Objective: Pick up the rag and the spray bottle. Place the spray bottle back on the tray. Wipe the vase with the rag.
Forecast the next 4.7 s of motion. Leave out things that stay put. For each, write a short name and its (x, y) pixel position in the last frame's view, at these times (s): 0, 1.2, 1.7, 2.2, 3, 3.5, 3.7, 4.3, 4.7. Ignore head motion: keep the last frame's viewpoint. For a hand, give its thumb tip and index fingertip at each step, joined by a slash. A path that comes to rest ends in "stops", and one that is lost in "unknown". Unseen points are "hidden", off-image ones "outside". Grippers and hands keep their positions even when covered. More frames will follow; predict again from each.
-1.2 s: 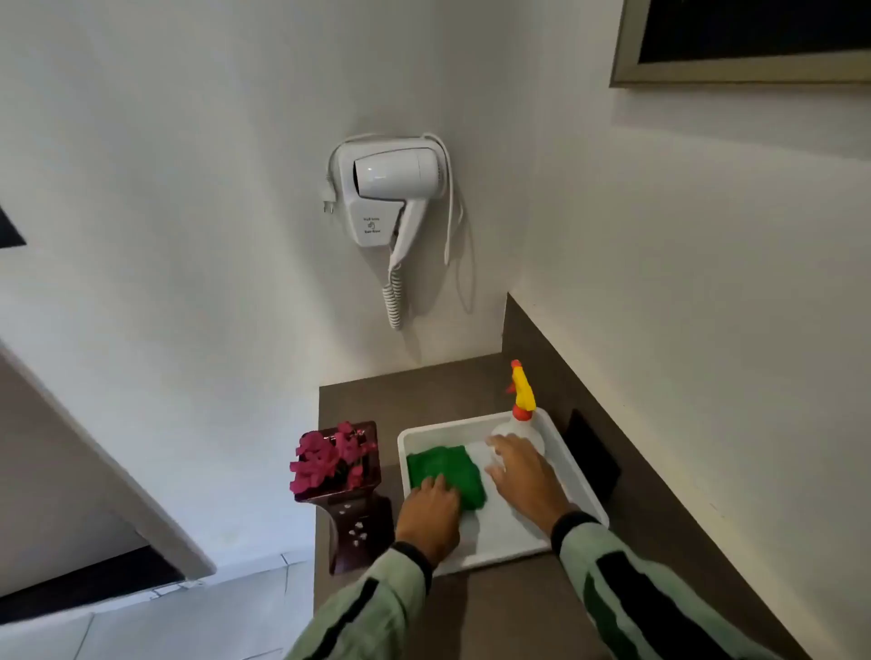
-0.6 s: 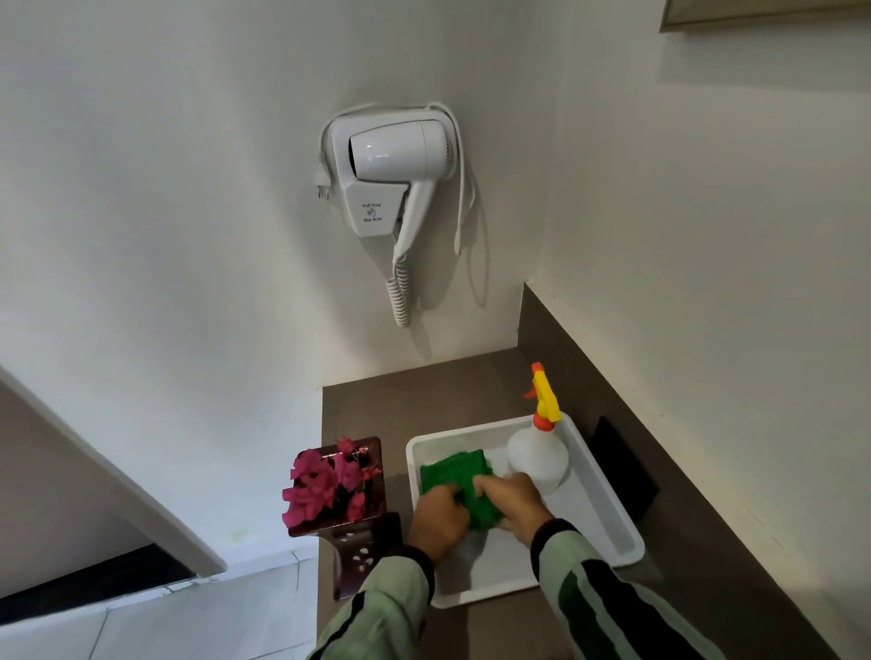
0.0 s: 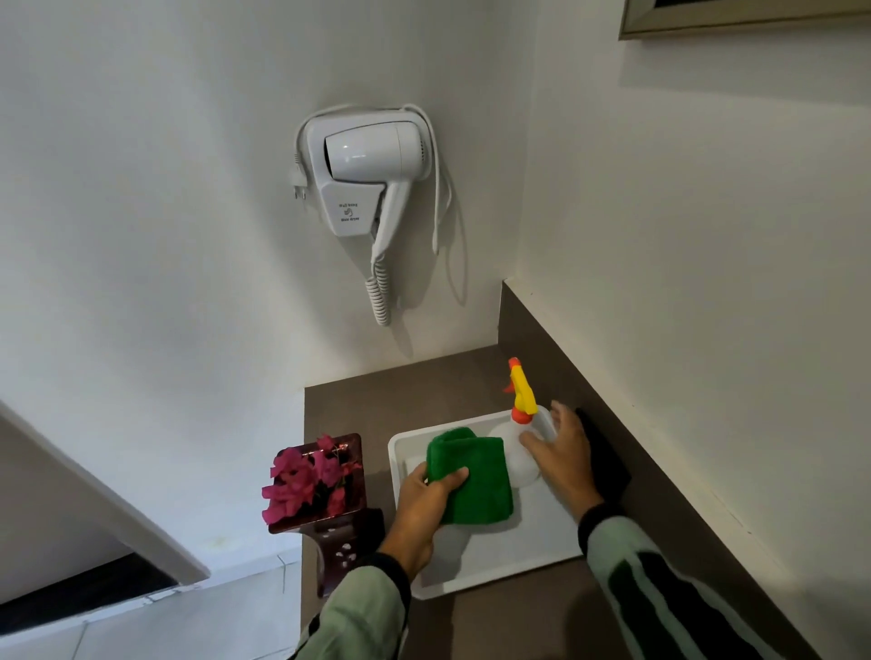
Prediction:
green rag: (471, 478) outside (130, 630) (165, 622) (245, 655) (256, 659) (281, 657) (312, 619) (353, 605)
white spray bottle with yellow trigger: (519, 437) outside outside outside (519, 484) (510, 488) stops
left hand: (466, 475)/(458, 463) outside/(131, 624) (71, 627)/(116, 578) (113, 616)/(156, 571) (214, 637)/(243, 609) (221, 634)/(249, 615) (248, 625)/(277, 605) (277, 595)/(306, 571) (271, 578)/(269, 540)
right hand: (518, 437)/(544, 408) outside/(387, 647) outside (481, 604)/(489, 623) (500, 443)/(515, 445) (462, 524)/(489, 507) (323, 645)/(345, 595) (308, 634)/(329, 590) (365, 628)/(368, 579)

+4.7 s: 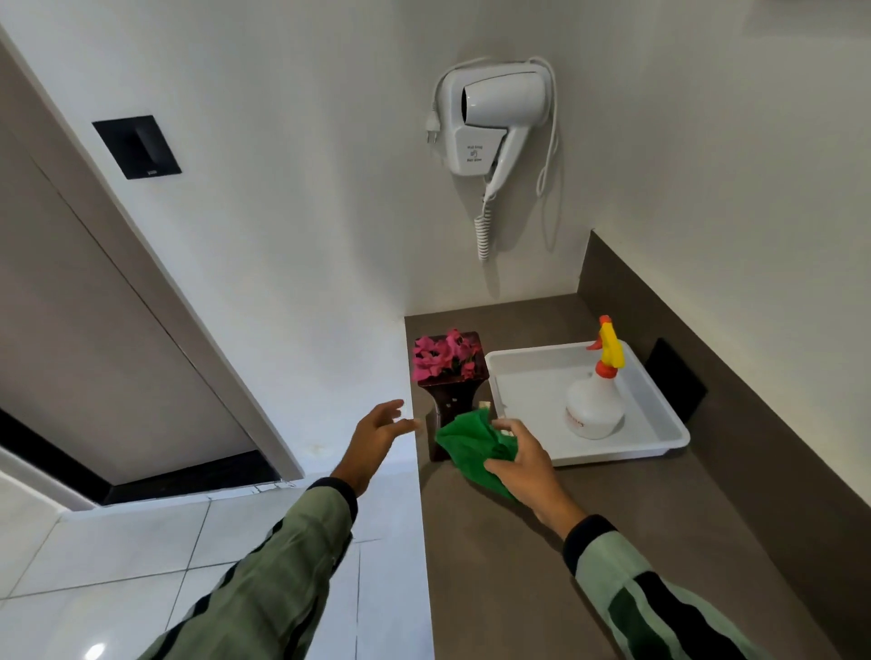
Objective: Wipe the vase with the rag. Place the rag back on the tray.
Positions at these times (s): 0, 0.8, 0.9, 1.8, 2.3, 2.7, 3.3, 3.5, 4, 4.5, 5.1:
green rag: (475, 448) (464, 423) (463, 427) (465, 423) (459, 448) (461, 418) (451, 441) (458, 465) (494, 442) (551, 409) (541, 426)
left hand: (416, 420)/(408, 401) (446, 397)/(442, 358) (443, 398)/(442, 362) (434, 396)/(402, 325) (435, 397)/(413, 330) (423, 406)/(403, 335) (414, 400)/(411, 336) (417, 402)/(411, 337) (402, 456)/(381, 486) (529, 411)/(505, 395) (530, 439)/(517, 435)
right hand: (484, 464)/(486, 432) (473, 465)/(454, 416) (466, 470)/(448, 420) (475, 464)/(456, 417) (460, 511)/(440, 452) (471, 458)/(453, 411) (454, 500)/(431, 446) (470, 488)/(437, 448) (498, 443)/(515, 418) (565, 398)/(585, 385) (566, 430)/(557, 427)

